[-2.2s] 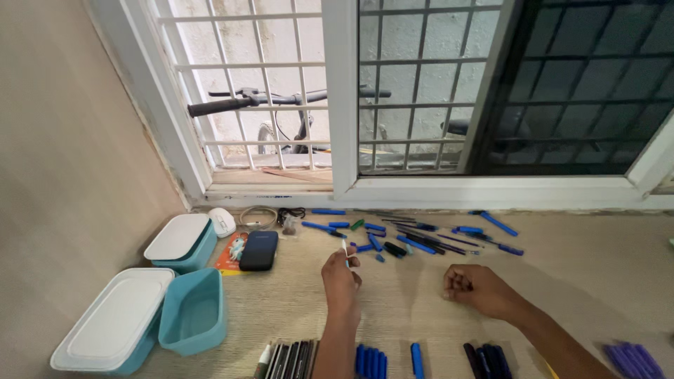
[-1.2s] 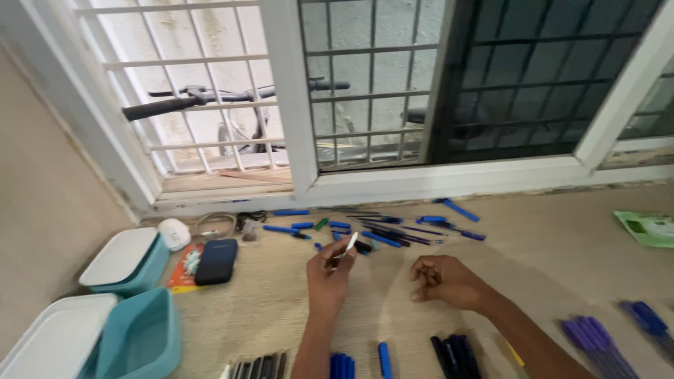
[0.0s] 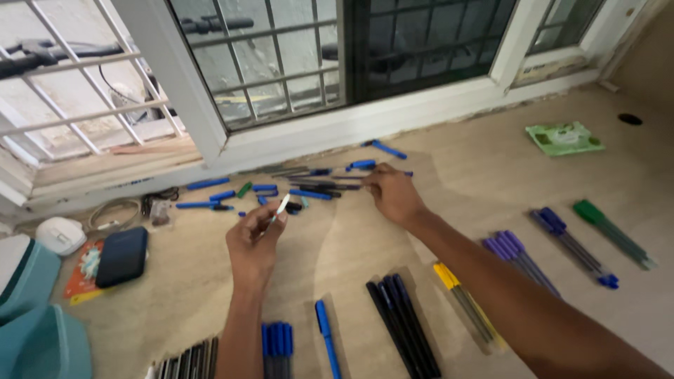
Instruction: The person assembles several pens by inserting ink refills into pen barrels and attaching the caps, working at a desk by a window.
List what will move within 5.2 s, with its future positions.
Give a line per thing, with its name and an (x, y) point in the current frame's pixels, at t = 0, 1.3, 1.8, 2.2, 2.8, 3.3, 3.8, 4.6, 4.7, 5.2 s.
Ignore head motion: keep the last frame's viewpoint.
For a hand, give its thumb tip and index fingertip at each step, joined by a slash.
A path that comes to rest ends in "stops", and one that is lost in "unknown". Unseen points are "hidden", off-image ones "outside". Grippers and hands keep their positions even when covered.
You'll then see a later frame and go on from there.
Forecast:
light blue pen barrel: (276, 215) (276, 222) (286, 225) (289, 223) (289, 225) (274, 221) (260, 217) (264, 218) (272, 219) (285, 221)
small grey pen tip cone: hidden (337, 195) (322, 208) (321, 207) (319, 210) (332, 207) (331, 222) stops
light blue pen grip section: (303, 201) (303, 201) (303, 201) (303, 201) (303, 201) (303, 201) (303, 201) (319, 205) (322, 206) (327, 209)
left hand: (282, 216)/(280, 205) (288, 216)/(288, 210) (295, 223)/(298, 213) (297, 224)/(301, 212) (298, 223)/(301, 213) (281, 217)/(279, 204) (267, 214)/(263, 200) (270, 217)/(270, 205) (278, 219)/(279, 208) (289, 224)/(292, 213)
right hand: (374, 187)/(364, 182) (345, 188)/(340, 190) (324, 208)/(319, 200) (324, 206)/(324, 199) (324, 211)/(322, 201) (330, 210)/(331, 203) (335, 208)/(334, 201) (320, 204)/(315, 199) (316, 216)/(314, 204) (318, 217)/(317, 206)

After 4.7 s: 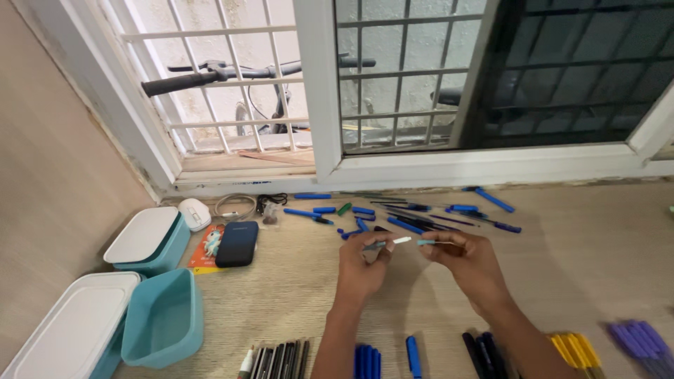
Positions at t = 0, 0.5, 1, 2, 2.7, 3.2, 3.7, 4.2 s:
light blue pen barrel: (385, 244) (395, 249) (399, 255) (388, 250) (401, 240) (404, 250) stops
light blue pen grip section: (425, 242) (431, 246) (433, 248) (421, 254) (441, 238) (442, 246) (437, 251) (435, 252)
left hand: (391, 245)/(394, 235) (401, 253)/(406, 243) (412, 262)/(377, 206) (409, 255)/(405, 242) (392, 234)/(396, 234) (400, 247)/(401, 247) stops
right hand: (426, 251)/(424, 238) (428, 252)/(428, 241) (434, 256)/(429, 242) (431, 256)/(425, 254) (442, 246)/(437, 232) (442, 251)/(437, 243) (439, 246)/(440, 268) (439, 252)/(440, 254)

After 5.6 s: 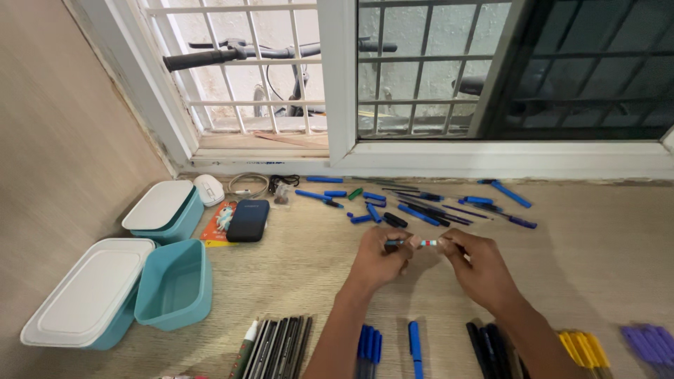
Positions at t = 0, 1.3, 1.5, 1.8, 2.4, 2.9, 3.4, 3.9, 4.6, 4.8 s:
light blue pen barrel: (412, 243) (411, 246) (410, 249) (412, 245) (418, 247) (417, 249) (416, 246) (413, 248) (405, 230) (407, 228)
light blue pen grip section: (440, 242) (436, 245) (435, 250) (437, 244) (442, 246) (439, 248) (438, 246) (435, 248) (429, 226) (431, 227)
left hand: (417, 240)/(418, 248) (418, 247)/(411, 249) (420, 246)/(413, 248) (417, 243)/(411, 246) (424, 244)/(421, 240) (423, 247)/(419, 247) (420, 244)/(418, 240) (418, 241)/(415, 241) (406, 230)/(411, 222) (407, 231)/(411, 224)
right hand: (440, 243)/(441, 247) (440, 248)/(438, 241) (439, 249)/(445, 258) (443, 244)/(442, 253) (446, 238)/(447, 260) (443, 242)/(448, 251) (445, 240)/(444, 258) (441, 241)/(453, 263) (447, 255)/(441, 246) (455, 241)/(453, 231)

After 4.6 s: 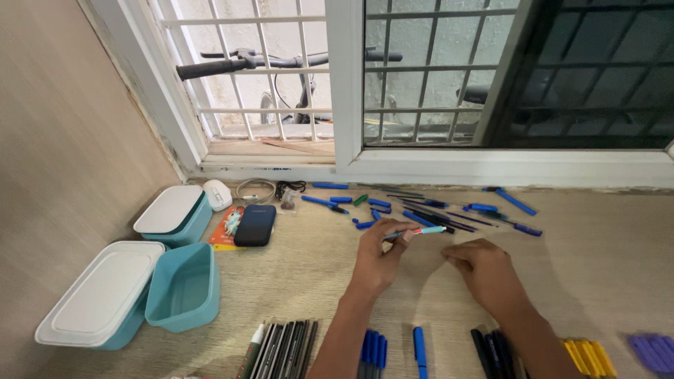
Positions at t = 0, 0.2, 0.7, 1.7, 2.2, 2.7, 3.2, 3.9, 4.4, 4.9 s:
right hand: (451, 259)/(446, 250) (459, 246)/(457, 236) (455, 244)/(463, 216) (456, 238)/(453, 233) (457, 242)/(453, 233) (457, 239)/(454, 233) (457, 241)/(454, 227) (458, 236)/(453, 247) (455, 241)/(453, 239) (455, 240)/(452, 241)

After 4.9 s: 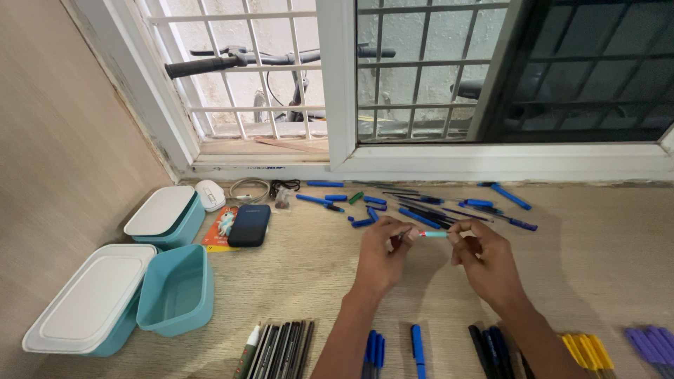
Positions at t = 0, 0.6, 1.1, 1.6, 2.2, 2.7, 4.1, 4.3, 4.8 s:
light blue pen barrel: (413, 235) (418, 236) (415, 236) (410, 232) (410, 234) (417, 238) (403, 219) (395, 220) (341, 224)
small grey pen tip cone: (451, 235) hidden hidden (448, 232) (447, 232) (453, 241) (445, 234) (428, 252) hidden
light blue pen grip section: (437, 234) (441, 236) (438, 236) (434, 231) (433, 232) (440, 240) (432, 229) (415, 239) (351, 251)
left hand: (418, 233)/(418, 229) (423, 236)/(422, 230) (421, 233)/(420, 230) (417, 229)/(416, 228) (413, 230)/(413, 228) (423, 233)/(420, 235) (409, 220)/(412, 220) (391, 212)/(396, 219) (333, 207)/(352, 208)
right hand: (453, 238)/(450, 238) (459, 234)/(455, 246) (455, 233)/(450, 239) (457, 235)/(451, 234) (451, 235)/(449, 231) (456, 235)/(452, 247) (447, 237)/(447, 234) (452, 240)/(445, 238) (517, 216)/(507, 230)

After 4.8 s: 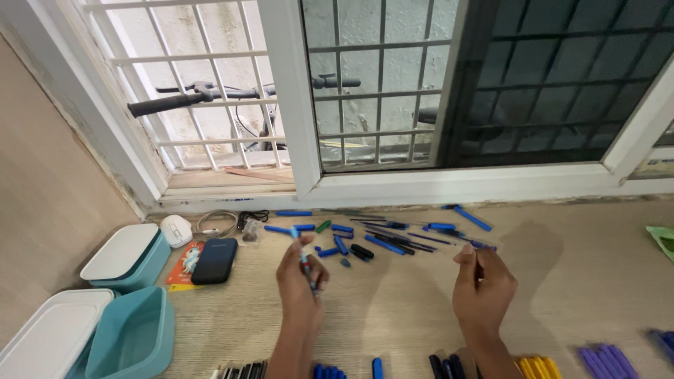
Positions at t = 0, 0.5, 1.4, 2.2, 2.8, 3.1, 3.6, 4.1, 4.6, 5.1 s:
light blue pen barrel: (303, 258) (319, 244) (298, 241) (327, 249) (361, 261) (366, 265) stops
small blue-grey pen end cap: (345, 262) (345, 262) (335, 265) (370, 254) (403, 259) (396, 263) stops
left hand: (294, 242)/(314, 241) (320, 245)/(323, 234) (300, 237)/(298, 229) (335, 253)/(334, 237) (366, 270)/(370, 254) (372, 272)/(376, 259) (374, 274)/(379, 264) (376, 275)/(381, 267) (381, 274)/(384, 269) (378, 270)/(380, 263)
right hand: (468, 245)/(461, 258) (469, 248)/(463, 260) (352, 271)/(348, 258) (378, 256)/(376, 252) (409, 265)/(409, 254) (401, 268)/(400, 256) (399, 273)/(396, 258) (399, 273)/(397, 260) (399, 265)/(397, 268) (400, 267)/(399, 260)

